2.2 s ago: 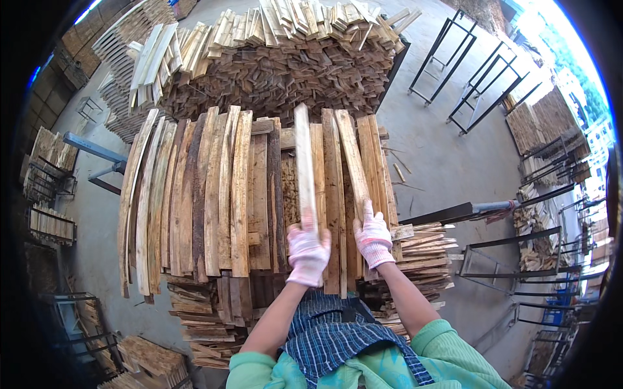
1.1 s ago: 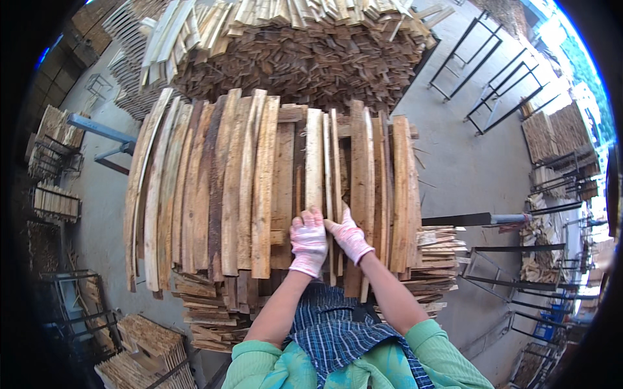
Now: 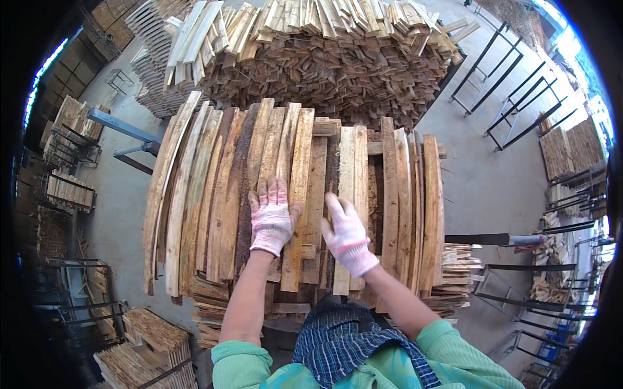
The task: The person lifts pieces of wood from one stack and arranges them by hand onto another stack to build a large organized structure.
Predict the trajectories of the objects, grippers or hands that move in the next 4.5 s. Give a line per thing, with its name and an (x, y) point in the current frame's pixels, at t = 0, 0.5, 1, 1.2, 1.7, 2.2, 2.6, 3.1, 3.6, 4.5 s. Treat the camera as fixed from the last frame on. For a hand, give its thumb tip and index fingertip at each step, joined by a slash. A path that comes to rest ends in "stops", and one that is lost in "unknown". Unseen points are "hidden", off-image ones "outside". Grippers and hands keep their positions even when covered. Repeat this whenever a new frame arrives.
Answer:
long brown wooden slat: (389, 206) (389, 206) (389, 206) (386, 219) (335, 213) (328, 213) (379, 222) (381, 220) (394, 217) (343, 204)
dark bark-covered slat: hidden (411, 210) (415, 217) (411, 215) (385, 211) (385, 216) (395, 212) (406, 222) (415, 219) (382, 210)
left hand: (298, 203)/(279, 179) (278, 204)/(274, 181) (354, 220)/(361, 205) (385, 239)/(378, 213) (340, 236)/(324, 207) (332, 231)/(326, 203) (387, 240)/(384, 216) (393, 238)/(380, 215) (393, 241)/(389, 209) (387, 234)/(392, 212)
right hand: (323, 220)/(331, 195) (293, 207)/(306, 189) (396, 248)/(421, 230) (395, 246)/(419, 229) (375, 243)/(386, 223) (381, 241)/(394, 218) (388, 238)/(404, 218) (398, 241)/(410, 217) (402, 245)/(417, 218) (417, 230)/(441, 210)

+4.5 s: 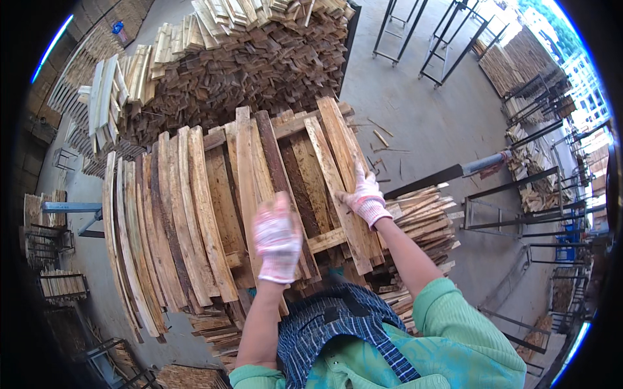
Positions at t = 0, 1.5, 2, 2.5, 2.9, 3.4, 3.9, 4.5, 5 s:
pale beige wooden slat: (334, 194) (299, 190) (296, 191) stops
orange-tan wooden slat: (351, 175) (315, 184) (305, 191) (311, 190) stops
bundle of wooden slats: hidden hidden hidden (408, 216) (408, 216) (407, 214) (408, 221) (400, 252) (404, 267)
left hand: (294, 213)/(283, 191) (282, 201)/(266, 182) (242, 225)/(232, 200) (400, 273)/(414, 261) (408, 241)/(408, 232) (390, 223)/(387, 205) (397, 232)/(389, 219) (396, 267)/(377, 260) (397, 288)/(383, 265)
right hand: (339, 194)/(360, 163) (302, 204)/(316, 172) (297, 206)/(302, 175) (392, 267)/(390, 269) (380, 257)/(381, 257) (393, 230)/(393, 242) (400, 231)/(397, 245) (402, 271)/(394, 275) (399, 287)/(395, 287)

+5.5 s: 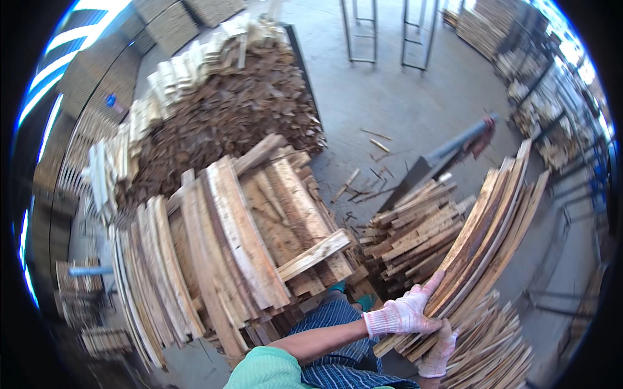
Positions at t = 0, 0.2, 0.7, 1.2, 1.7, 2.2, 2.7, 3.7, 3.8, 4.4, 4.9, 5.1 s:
bundle of wooden slats: (477, 258) (440, 202) (236, 231) (244, 241) hidden hidden hidden hidden hidden hidden hidden hidden
whitish wooden slat: hidden hidden hidden hidden (196, 266) (186, 248) (194, 257) (183, 240) (179, 243) (287, 202) (273, 219) (261, 220)
long golden wooden slat: hidden hidden hidden hidden (218, 228) (218, 228) (218, 228) (218, 228) (218, 228) (217, 229) (178, 263) (149, 272)
left hand: (436, 325)/(434, 271) (404, 323)/(383, 255) (239, 296)/(223, 274) (250, 288)/(208, 263) (225, 288)/(202, 274) (219, 281)/(194, 269) (219, 283)/(198, 271) (214, 282)/(193, 269) (212, 282)/(191, 268) (239, 256)/(208, 239) (183, 273)/(171, 260) (167, 301)/(144, 283)
right hand: (438, 325)/(453, 311) (416, 311)/(434, 273) (248, 287)/(270, 259) (283, 286)/(292, 259) (248, 277)/(249, 235) (279, 262)/(279, 224) (273, 247)/(273, 224) (273, 155)/(264, 140) (265, 161)/(258, 143) (287, 211)/(285, 182) (273, 218)/(276, 196) (248, 235)/(255, 213)

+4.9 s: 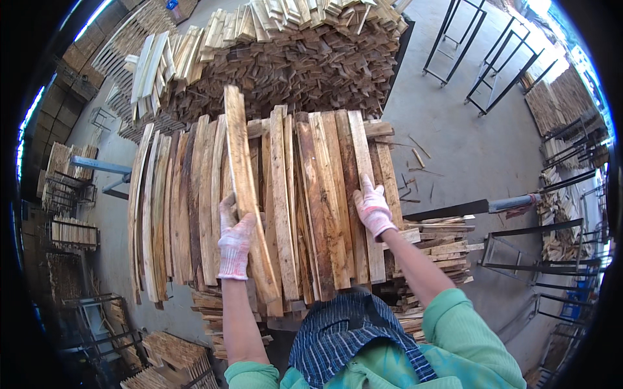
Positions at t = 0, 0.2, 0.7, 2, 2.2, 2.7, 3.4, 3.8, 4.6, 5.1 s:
long brown wooden slat: (282, 204) (282, 204) (282, 204) (282, 204) (282, 204) (282, 204) (282, 204) (282, 204) (280, 189) (306, 209)
long golden wooden slat: (246, 199) (200, 198) (189, 215) stops
tan slat with bark patches: (316, 209) (316, 209) (333, 204) (322, 192) stops
reddish-brown wooden slat: hidden hidden hidden (273, 205) (337, 203) (402, 188) (394, 187) stops
brown and yellow wooden slat: hidden hidden hidden (295, 208) (295, 208) (307, 201) (311, 213) (315, 213) (232, 204) (172, 218)
left hand: (255, 215)/(240, 194) (213, 238)/(191, 209) (223, 238)/(202, 219) (277, 226)/(262, 201) (342, 225)/(325, 198) (319, 256)/(303, 230) (338, 235)/(313, 211) (333, 236)/(320, 207) (252, 252)/(223, 220) (176, 239)/(164, 217)
right hand: (358, 192)/(367, 173) (335, 199)/(347, 180) (333, 203)/(340, 185) (375, 195)/(392, 176) (360, 185)/(374, 166) (389, 169)/(408, 157) (338, 196)/(341, 183) (330, 211)/(329, 206) (268, 208)/(286, 180) (296, 195)/(300, 164)

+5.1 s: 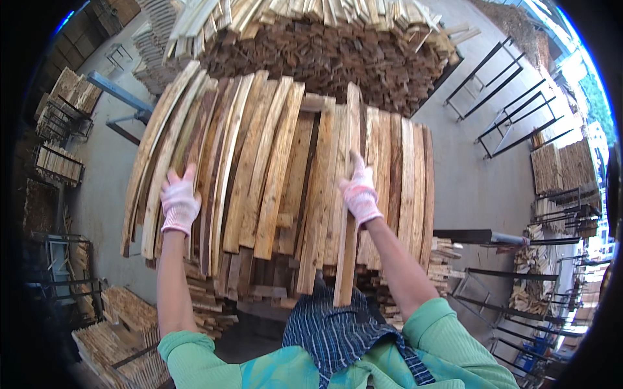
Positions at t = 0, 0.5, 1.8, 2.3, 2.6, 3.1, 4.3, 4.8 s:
long brown wooden slat: (350, 194) (322, 192) (402, 234) (384, 203) (374, 164) (375, 144) (374, 129) (367, 126)
long golden wooden slat: (225, 175) (225, 175) (225, 175) (219, 168) (215, 150) (243, 166) (235, 182) (241, 265)
left hand: (194, 190)/(189, 160) (311, 286)/(297, 278) (250, 214)/(238, 191) (222, 182)/(199, 154) (215, 176)/(205, 149) (247, 175)/(231, 151) (243, 184)/(239, 174) (251, 264)/(242, 247)
right hand: (341, 178)/(354, 150) (310, 188)/(327, 161) (431, 247)/(420, 228) (396, 228)/(390, 199) (383, 183)/(370, 159) (366, 149)/(358, 131) (410, 144)/(410, 125) (413, 141)/(412, 124)

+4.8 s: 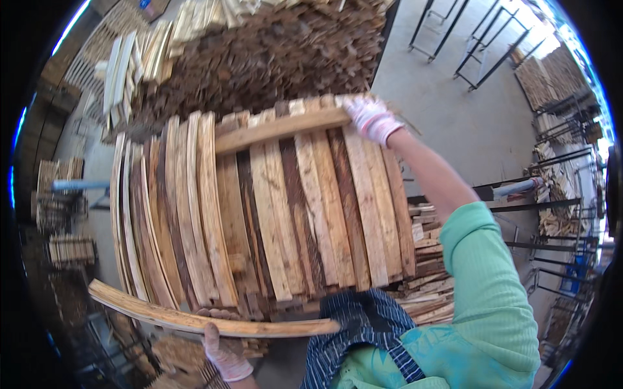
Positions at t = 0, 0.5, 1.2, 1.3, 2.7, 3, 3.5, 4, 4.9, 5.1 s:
long golden wooden slat: (206, 326) (319, 303) (329, 296) (328, 296) (334, 284) (327, 278) (331, 270) (305, 282) stops
reddish-brown wooden slat: (401, 194) (396, 201) (397, 197) (399, 197) (389, 176) stops
left hand: (211, 325)/(206, 308) (314, 306)/(326, 296) (328, 291)/(343, 280) (329, 293)/(342, 283) (294, 289)/(304, 276) (297, 284)/(302, 279) (269, 290)/(272, 290) (197, 297)/(193, 294) (232, 252)/(211, 232) (216, 260)/(201, 244)
right hand: (355, 120)/(346, 100) (369, 155)/(382, 132) (372, 151)/(384, 131) (375, 154)/(384, 131) (377, 290)/(350, 283) (368, 277)/(345, 272) (341, 273)/(318, 270) (322, 274)/(302, 254) (232, 189)/(245, 163) (233, 192)/(248, 169)

